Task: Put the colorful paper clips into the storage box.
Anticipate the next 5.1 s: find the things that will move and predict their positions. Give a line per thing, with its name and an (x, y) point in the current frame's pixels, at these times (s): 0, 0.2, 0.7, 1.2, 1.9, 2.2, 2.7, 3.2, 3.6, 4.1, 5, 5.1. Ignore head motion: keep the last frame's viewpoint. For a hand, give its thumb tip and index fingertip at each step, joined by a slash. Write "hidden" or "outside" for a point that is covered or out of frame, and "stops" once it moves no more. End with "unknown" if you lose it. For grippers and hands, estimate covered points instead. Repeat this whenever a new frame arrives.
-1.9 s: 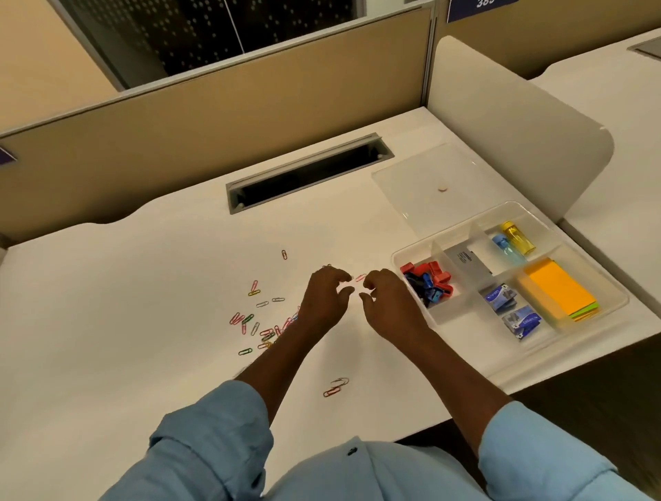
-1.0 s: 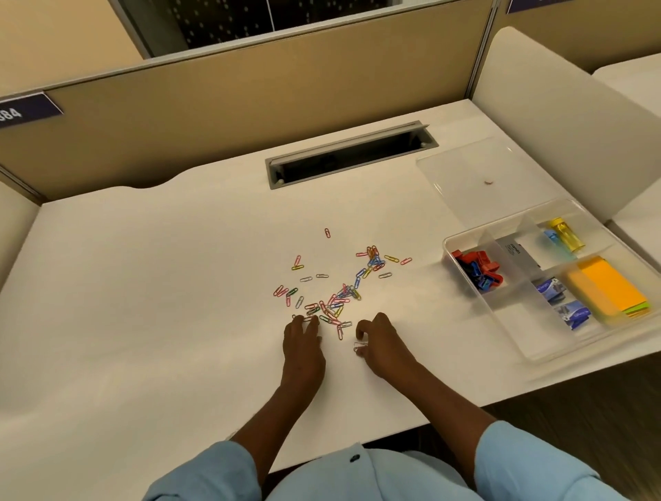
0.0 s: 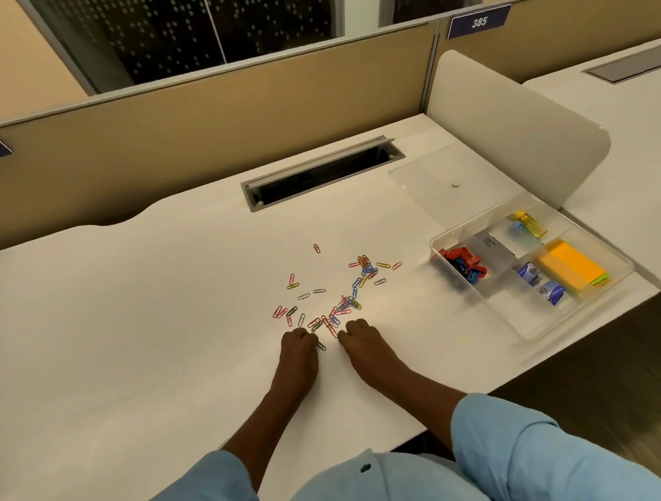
bunch of colorful paper clips: (326, 333) (330, 331) (369, 306) (474, 278) (502, 292) (492, 284) (505, 304) stops
bunch of colorful paper clips: (367, 269) (367, 269) (367, 269) (367, 269) (367, 269) (367, 269) (367, 269) (367, 269) (363, 272) (354, 289) (383, 257) (393, 253)
left hand: (311, 346)/(316, 342) (314, 343)/(319, 344) (323, 331)/(324, 327) (477, 292)/(483, 287) (499, 287)/(502, 280) (499, 285)/(497, 269) (490, 281)/(493, 273) (359, 301)/(351, 279) (351, 307)/(356, 284) (346, 301)/(349, 305) (342, 259)/(349, 255) (355, 249)/(360, 245)
right hand: (353, 337)/(341, 328) (350, 334)/(340, 324) (373, 311)/(367, 308) (479, 279)/(479, 273) (509, 287)/(508, 276) (501, 278)/(503, 268) (513, 288)/(515, 278) (389, 285)/(390, 264) (368, 277)/(364, 252) (367, 286)/(357, 280) (384, 255)/(386, 252) (394, 250)/(397, 246)

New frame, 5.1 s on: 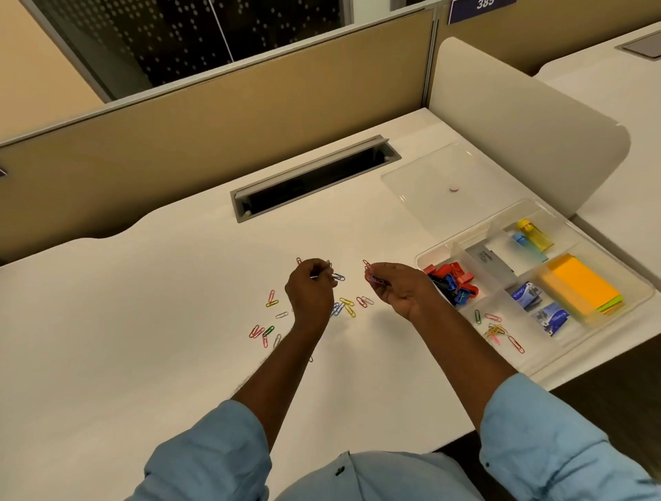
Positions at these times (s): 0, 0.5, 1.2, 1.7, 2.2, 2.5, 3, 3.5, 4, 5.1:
bunch of colorful paper clips: (368, 275) (455, 276) (495, 324) (493, 334) (493, 334) (493, 334) (493, 334) (493, 334) (493, 334) hidden
bunch of colorful paper clips: hidden hidden (301, 341) (301, 341) (301, 341) (318, 327) (318, 329) (320, 331) (322, 325) (474, 292)
left hand: (325, 271)/(330, 267) (441, 278)/(448, 275) (486, 319)/(492, 309) (475, 310)/(475, 299) (362, 325)/(335, 301) (321, 350)/(279, 318) (310, 350)/(309, 325) (297, 340)/(304, 340) (309, 333)/(310, 331) (485, 300)/(480, 291)
right hand: (368, 272)/(371, 267) (467, 278)/(471, 273) (506, 318)/(505, 310) (495, 320)/(503, 312) (385, 309)/(391, 289) (343, 326)/(353, 291) (333, 334)/(322, 310) (341, 330)/(329, 324) (346, 325)/(339, 330) (476, 301)/(478, 297)

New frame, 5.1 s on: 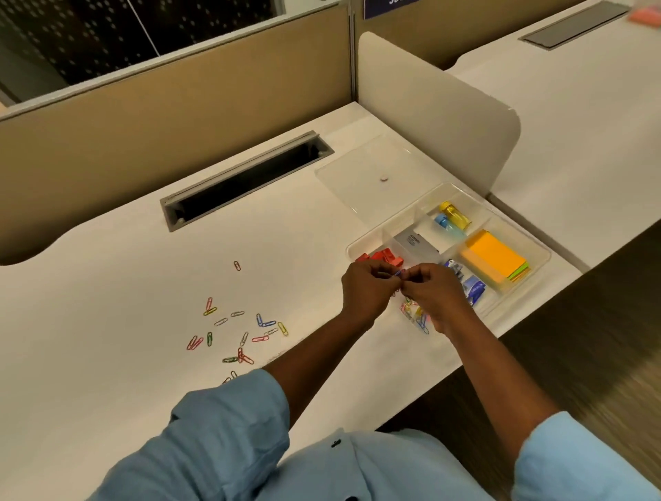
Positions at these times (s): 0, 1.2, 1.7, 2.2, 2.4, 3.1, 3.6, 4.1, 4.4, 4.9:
bunch of colorful paper clips: (400, 275) hidden (423, 309) stops
bunch of colorful paper clips: (238, 320) (238, 320) (238, 320) (207, 318) (197, 307) (192, 318) (222, 322) (240, 340) (247, 345) (258, 339)
left hand: (404, 281)/(400, 274) (357, 282)/(362, 281) (246, 333)/(232, 320) (215, 332)/(206, 313) (194, 328)/(199, 304) (185, 337)/(207, 307) (196, 351)/(201, 334) (179, 370)/(189, 357) (188, 371)/(196, 361) (228, 340)/(224, 336)
right hand: (398, 283)/(400, 279) (367, 278)/(367, 278) (274, 337)/(284, 306) (256, 311)/(251, 307) (243, 297)/(242, 294) (228, 322)/(221, 299) (257, 323)/(246, 319) (271, 345)/(261, 340) (269, 342)/(266, 342) (273, 340)/(270, 342)

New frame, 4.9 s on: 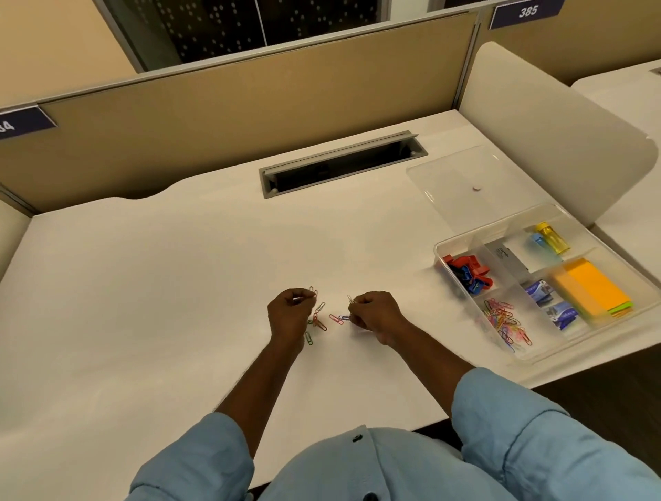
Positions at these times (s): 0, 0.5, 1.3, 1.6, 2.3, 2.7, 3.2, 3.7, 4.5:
bunch of colorful paper clips: (349, 305) (462, 281) (512, 305) (504, 324) stops
bunch of colorful paper clips: (316, 321) (316, 321) (316, 321) (316, 321) (316, 321) (313, 320) (304, 332) (314, 329) (339, 314)
left hand: (314, 302)/(313, 296) (457, 285)/(456, 279) (496, 297)/(506, 290) (476, 280)/(484, 276) (299, 305)/(293, 286) (294, 320)/(294, 297) (307, 336)/(296, 311) (293, 334)/(300, 331) (290, 329)/(296, 326)
right hand: (352, 313)/(351, 313) (464, 292)/(465, 289) (521, 297)/(516, 297) (501, 283)/(502, 281) (353, 328)/(356, 310) (331, 321)/(321, 298) (325, 336)/(308, 309) (338, 336)/(327, 321) (350, 320)/(345, 317)

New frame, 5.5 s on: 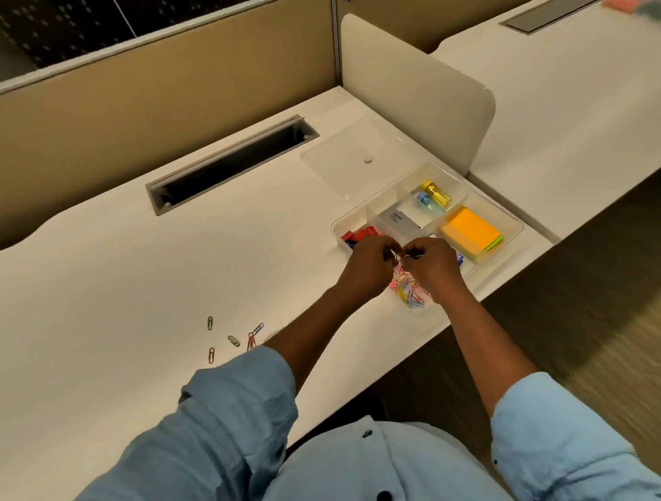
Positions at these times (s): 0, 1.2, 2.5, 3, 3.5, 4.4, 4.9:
bunch of colorful paper clips: (400, 257) (404, 285) stops
bunch of colorful paper clips: (248, 338) (248, 338) (247, 342) (240, 346) (248, 338) (243, 349) (257, 321)
left hand: (392, 259)/(400, 248) (223, 318)/(233, 304) (213, 352)/(215, 354) (206, 355)/(208, 350) (204, 355)/(210, 356) (186, 351)/(191, 347) (254, 324)/(266, 320)
right hand: (406, 257)/(402, 252) (268, 327)/(272, 304) (264, 340)/(254, 343) (252, 347)/(252, 345) (257, 345)/(255, 343) (242, 339)/(239, 340) (266, 301)/(246, 310)

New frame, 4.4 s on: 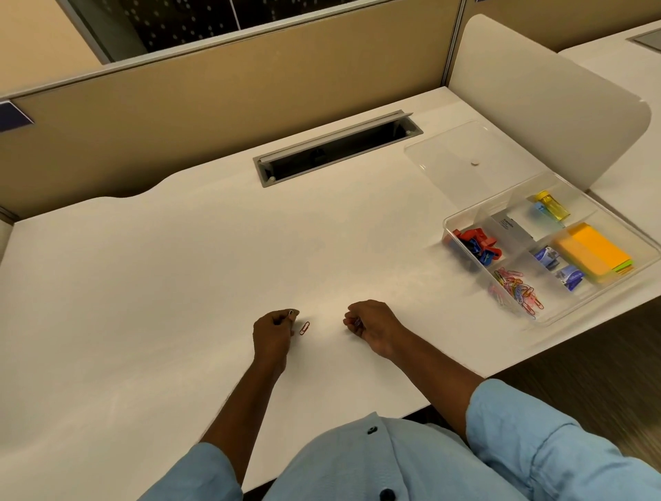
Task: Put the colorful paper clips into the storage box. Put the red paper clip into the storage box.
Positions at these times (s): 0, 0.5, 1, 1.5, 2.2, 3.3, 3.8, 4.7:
bunch of colorful paper clips: (351, 322) (376, 298) (456, 266) (506, 273) (519, 290) stops
red paper clip: (304, 327) (304, 327) (304, 327) (304, 327) (304, 327) (310, 324) (366, 272) hidden
left hand: (295, 314)/(299, 312) (374, 300)/(384, 298) (432, 266)/(435, 268) (424, 278)/(424, 279) (330, 307)/(329, 293) (307, 319)/(304, 326) (369, 274)/(367, 275) (471, 218)/(469, 222)
right hand: (349, 314)/(348, 314) (382, 281)/(362, 286) (465, 255)/(458, 252) (501, 272)/(507, 270) (417, 276)/(420, 273) (336, 318)/(338, 305) (377, 271)/(369, 272) (520, 236)/(512, 234)

